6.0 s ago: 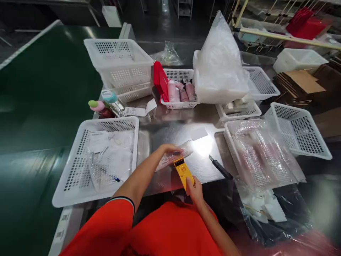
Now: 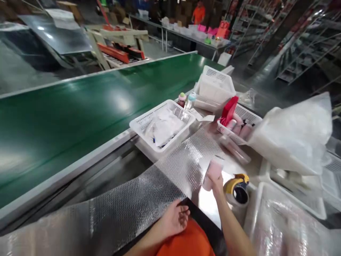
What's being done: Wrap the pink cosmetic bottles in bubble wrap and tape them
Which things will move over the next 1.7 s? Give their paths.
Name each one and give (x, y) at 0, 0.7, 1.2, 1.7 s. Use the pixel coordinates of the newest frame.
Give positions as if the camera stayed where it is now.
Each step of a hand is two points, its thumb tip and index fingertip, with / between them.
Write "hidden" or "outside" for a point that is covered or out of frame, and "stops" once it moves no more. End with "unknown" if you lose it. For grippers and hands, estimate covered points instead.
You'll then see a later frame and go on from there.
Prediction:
pink cosmetic bottle with white cap: (213, 173) (198, 155) (194, 156) (197, 161)
long bubble wrap sheet: (144, 196) (163, 186) (162, 188) (164, 179)
left hand: (181, 197)/(185, 205) (179, 178)/(181, 164) (179, 179)/(181, 164) (194, 160)/(190, 162)
right hand: (207, 171)/(213, 168) (196, 160)/(202, 156) (192, 163)/(197, 157) (213, 152)/(214, 151)

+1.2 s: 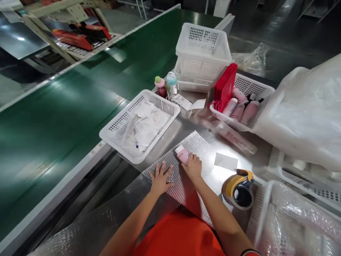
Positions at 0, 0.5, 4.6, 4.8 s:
pink cosmetic bottle with white cap: (184, 156) (188, 162) (180, 159) (180, 159)
long bubble wrap sheet: (149, 199) (149, 191) (135, 200) (134, 200)
left hand: (170, 184)/(171, 167) (184, 162)/(181, 164) (184, 156)/(182, 160) (182, 158)/(181, 161)
right hand: (183, 165)/(189, 156) (209, 148)/(209, 145) (189, 171)/(187, 157) (186, 167)/(188, 157)

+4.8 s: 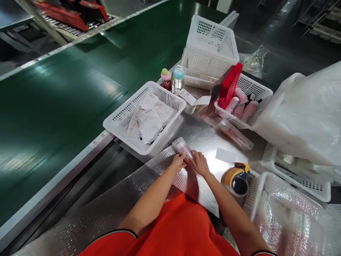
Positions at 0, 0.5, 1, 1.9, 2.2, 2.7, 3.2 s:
pink cosmetic bottle with white cap: (185, 151) (176, 161) (176, 163) (190, 154) (194, 157) stops
black utility knife: hidden (220, 203) (220, 203) hidden hidden (203, 182) (177, 154)
long bubble wrap sheet: (141, 188) (130, 196) (126, 193) (141, 183) (145, 180) (140, 180) (131, 184)
left hand: (187, 151)/(185, 154) (172, 162)/(172, 165) (179, 159)/(175, 160) (177, 172)/(181, 161) (175, 171)/(180, 161) (171, 167)/(173, 153) (169, 167)/(172, 152)
right hand: (191, 160)/(192, 150) (178, 169)/(178, 162) (178, 171)/(183, 157) (190, 164)/(195, 149) (211, 178)/(218, 171) (202, 186)/(201, 179) (181, 160)/(180, 157)

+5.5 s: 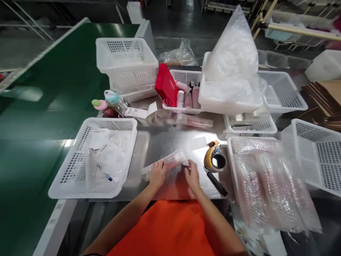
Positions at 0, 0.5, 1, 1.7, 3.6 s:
yellow tape dispenser: (215, 158) (210, 160) (169, 162) (175, 183) (216, 152)
pink cosmetic bottle with white cap: (167, 164) (164, 163) (154, 167) (165, 161) (186, 134)
left hand: (163, 168)/(165, 158) (164, 168)/(167, 162) (163, 166)/(165, 162) (162, 170)/(165, 156) (183, 143)/(183, 144)
right hand: (187, 167)/(187, 159) (206, 167)/(210, 170) (167, 161)/(168, 168) (175, 187)/(175, 193) (189, 144)/(189, 131)

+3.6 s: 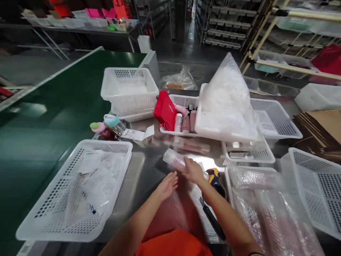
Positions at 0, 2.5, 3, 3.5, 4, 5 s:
pink cosmetic bottle with white cap: (180, 163) (191, 156) stops
pink cosmetic bottle with white cap: (178, 123) (178, 123) (178, 123) (179, 118) (176, 114) (162, 177)
long bubble wrap sheet: hidden outside (148, 206) (152, 172) (139, 210) (128, 246)
left hand: (177, 173)/(176, 173) (147, 240)/(142, 221) (155, 225)/(153, 195) (148, 171)/(144, 165) (158, 213)/(153, 191) (157, 220)/(149, 191)
right hand: (183, 173)/(183, 158) (168, 202)/(167, 189) (175, 144)/(175, 136) (171, 114)/(175, 113) (173, 118)/(178, 110) (161, 187)/(162, 169)

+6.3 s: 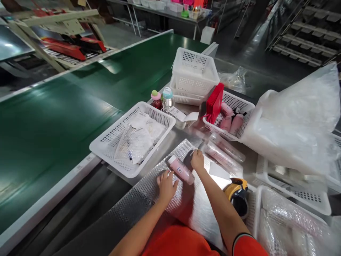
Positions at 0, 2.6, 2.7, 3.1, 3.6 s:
pink cosmetic bottle with white cap: (181, 170) (175, 167) (175, 167) (180, 168) (172, 170)
long bubble wrap sheet: (147, 199) (137, 221) (136, 223) (133, 226) (120, 232)
left hand: (176, 180)/(174, 173) (176, 164)/(177, 170) unknown
right hand: (194, 158)/(195, 150) (183, 181)/(183, 163) (184, 181)/(184, 164) (195, 184)/(192, 169) (178, 179)/(179, 168)

